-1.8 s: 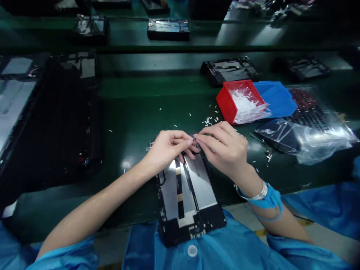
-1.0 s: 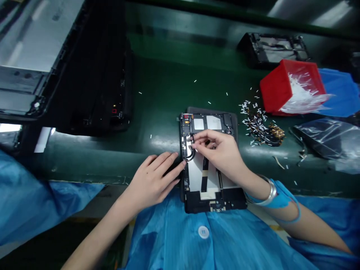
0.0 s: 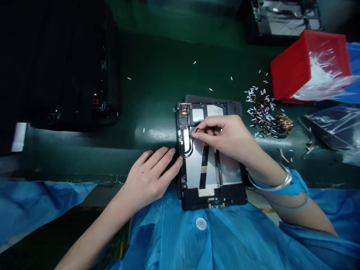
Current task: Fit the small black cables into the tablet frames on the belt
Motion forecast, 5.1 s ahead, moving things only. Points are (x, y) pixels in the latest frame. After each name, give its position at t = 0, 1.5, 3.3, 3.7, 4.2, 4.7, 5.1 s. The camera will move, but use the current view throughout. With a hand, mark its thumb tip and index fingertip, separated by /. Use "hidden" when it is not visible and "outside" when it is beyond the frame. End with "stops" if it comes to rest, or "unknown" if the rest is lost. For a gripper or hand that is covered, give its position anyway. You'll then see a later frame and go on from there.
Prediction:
black tablet frame with silver panel: (211, 157) (211, 157) outside outside stops
black tablet frame with silver panel: (286, 18) (286, 18) (286, 18) (286, 18) (265, 59) (242, 106) (220, 150)
small black cable: (190, 147) (191, 139) hidden hidden hidden hidden hidden
small black cable: hidden hidden (315, 127) (320, 126) (338, 120) outside (285, 142)
left hand: (170, 168)/(181, 158) (186, 176)/(191, 157) outside outside unknown
right hand: (191, 134)/(195, 138) (191, 134)/(193, 137) (323, 137)/(320, 138) (334, 129)/(322, 136) (351, 127)/(341, 129) outside (309, 136)/(306, 141)

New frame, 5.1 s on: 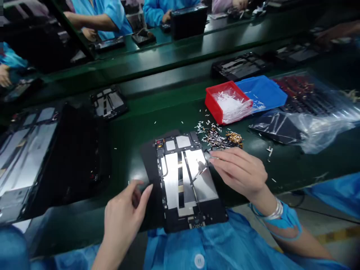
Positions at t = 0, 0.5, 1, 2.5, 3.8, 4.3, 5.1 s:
small black cable: (201, 169) (182, 161) (181, 165) (174, 165) (162, 176) (162, 173) (166, 169)
left hand: (163, 190)/(158, 189) (185, 170)/(187, 175) (178, 168)/(188, 163) (173, 166)/(174, 144) (154, 198)/(160, 182) (155, 197)/(160, 182) (163, 198)/(165, 179)
right hand: (215, 160)/(209, 165) (189, 168)/(183, 169) (185, 163)/(181, 166) (215, 122)/(212, 114) (161, 166)/(162, 166) (162, 163)/(162, 164) (166, 161)/(167, 162)

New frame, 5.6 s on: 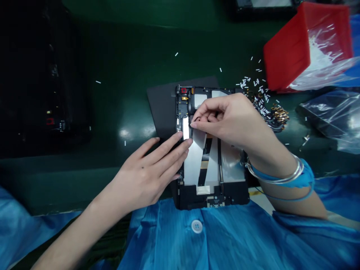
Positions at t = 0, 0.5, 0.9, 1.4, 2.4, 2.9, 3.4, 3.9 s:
small black cable: (191, 131) (190, 130) (190, 131) (191, 126) (189, 138) (189, 140) (191, 133) (191, 128)
left hand: (178, 172)/(190, 151) (172, 166)/(189, 153) (173, 163)/(194, 154) (179, 159)/(195, 146) (172, 171)/(181, 151) (180, 173)/(186, 149) (181, 173)/(187, 150) (185, 175)/(191, 152)
right hand: (194, 124)/(195, 127) (193, 123)/(195, 127) (193, 123)/(196, 126) (195, 116)/(193, 107) (204, 121)/(203, 106) (193, 131)/(197, 136) (191, 119)/(194, 120) (195, 119)/(197, 123)

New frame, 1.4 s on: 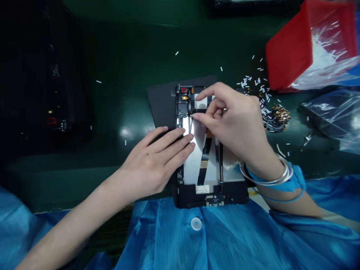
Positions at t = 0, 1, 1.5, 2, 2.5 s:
small black cable: (191, 126) (189, 138) (189, 139) (190, 133) (191, 128)
left hand: (179, 159)/(195, 146) (172, 170)/(180, 151) (179, 172)/(186, 149) (180, 173)/(186, 149) (184, 174)/(191, 151)
right hand: (195, 115)/(193, 107) (203, 121)/(203, 106) (193, 131)/(197, 135) (191, 119)/(193, 120) (195, 118)/(197, 123)

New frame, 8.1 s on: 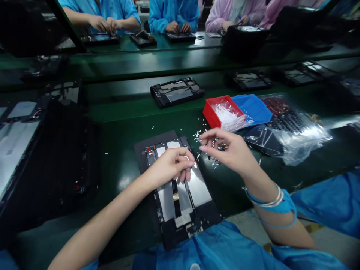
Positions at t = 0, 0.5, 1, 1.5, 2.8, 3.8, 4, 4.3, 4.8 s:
small black cable: (195, 162) (195, 158) (188, 151) (190, 153) (156, 186) (160, 179) (161, 179) (158, 175) (157, 171)
left hand: (197, 163)/(192, 165) (198, 161)/(200, 158) (189, 154)/(189, 143) (188, 157)/(191, 139) (142, 210)/(151, 195) (157, 211)/(158, 187) (158, 211)/(159, 187) (159, 215)/(160, 188) (160, 214)/(162, 188)
right hand: (203, 146)/(203, 146) (198, 153)/(194, 157) (210, 136)/(205, 136) (216, 135)/(210, 135) (153, 179)/(154, 173) (157, 172)/(160, 171) (158, 172)/(159, 171) (158, 171)/(158, 172) (157, 165)/(159, 166)

